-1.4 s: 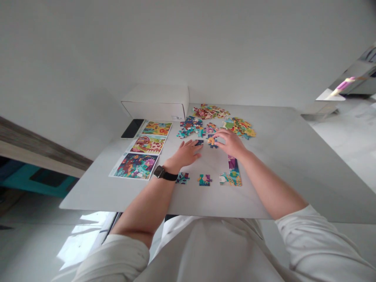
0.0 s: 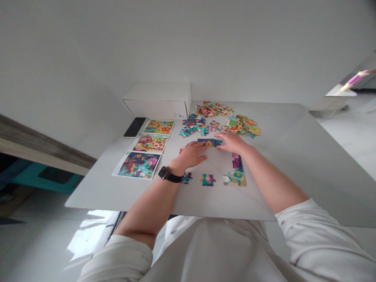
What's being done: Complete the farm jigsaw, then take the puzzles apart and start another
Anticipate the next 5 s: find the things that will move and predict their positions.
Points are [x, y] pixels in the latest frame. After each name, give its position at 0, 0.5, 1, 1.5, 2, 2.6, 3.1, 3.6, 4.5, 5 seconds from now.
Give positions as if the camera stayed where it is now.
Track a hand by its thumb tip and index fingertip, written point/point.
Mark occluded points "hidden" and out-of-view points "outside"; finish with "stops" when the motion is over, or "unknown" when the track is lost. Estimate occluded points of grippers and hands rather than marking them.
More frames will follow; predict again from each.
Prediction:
left hand: [205, 157]/[208, 147] [208, 157]/[210, 146] [206, 157]/[209, 146] [205, 155]/[208, 146] [204, 154]/[208, 146] [188, 129]/[181, 138] [173, 127]/[166, 124] [186, 136]/[183, 123] [192, 133]/[190, 124] [183, 130]/[185, 123]
right hand: [217, 147]/[212, 137] [221, 145]/[216, 140] [218, 146]/[214, 143] [218, 146]/[213, 144] [217, 146]/[213, 144] [220, 142]/[220, 142] [221, 142]/[222, 143] [221, 143]/[222, 144] [220, 144]/[222, 144] [215, 137]/[214, 137]

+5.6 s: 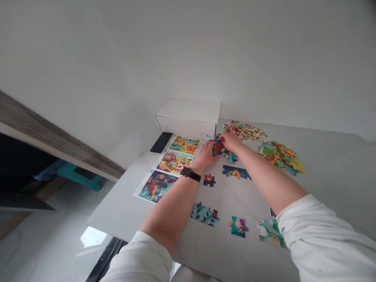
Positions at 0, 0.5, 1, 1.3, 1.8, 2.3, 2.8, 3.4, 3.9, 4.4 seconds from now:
plain dark blue puzzle piece: [220, 139] [221, 139] [245, 145] [253, 166] [247, 176] [237, 166] [214, 157] [217, 163] [214, 164] [212, 164]
left hand: [218, 155]/[218, 144] [218, 154]/[220, 148] [232, 142]/[232, 142] [259, 172]/[252, 165] [253, 186]/[242, 184] [241, 174]/[232, 173] [213, 164]/[211, 164] [213, 167]/[214, 161] [209, 164]/[209, 159] [208, 170]/[210, 162]
right hand: [223, 142]/[219, 140] [226, 141]/[223, 139] [251, 151]/[252, 147] [264, 177]/[262, 171] [263, 188]/[258, 187] [261, 187]/[256, 189] [261, 184]/[256, 182] [240, 175]/[234, 171] [235, 173]/[230, 171] [233, 172]/[227, 170]

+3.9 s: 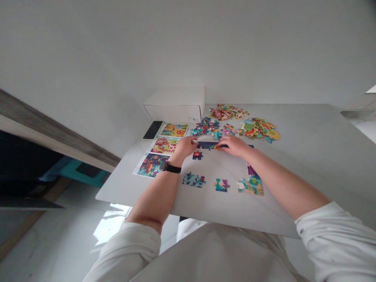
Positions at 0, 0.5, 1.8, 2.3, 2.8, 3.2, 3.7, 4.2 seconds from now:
red and teal puzzle piece: hidden hidden hidden hidden [214, 129] [209, 131] [214, 124] [220, 142]
left hand: [196, 144]/[197, 140] [196, 149]/[198, 142] [199, 154]/[200, 148] [201, 151]/[202, 148] [198, 146]/[200, 144] [197, 146]/[199, 143] [196, 145]/[198, 140] [202, 142]/[203, 139]
right hand: [221, 149]/[216, 148] [218, 148]/[213, 147] [220, 148]/[213, 147] [216, 140]/[212, 136] [217, 132]/[214, 127] [206, 135]/[206, 129] [214, 128]/[212, 120] [222, 145]/[216, 134]

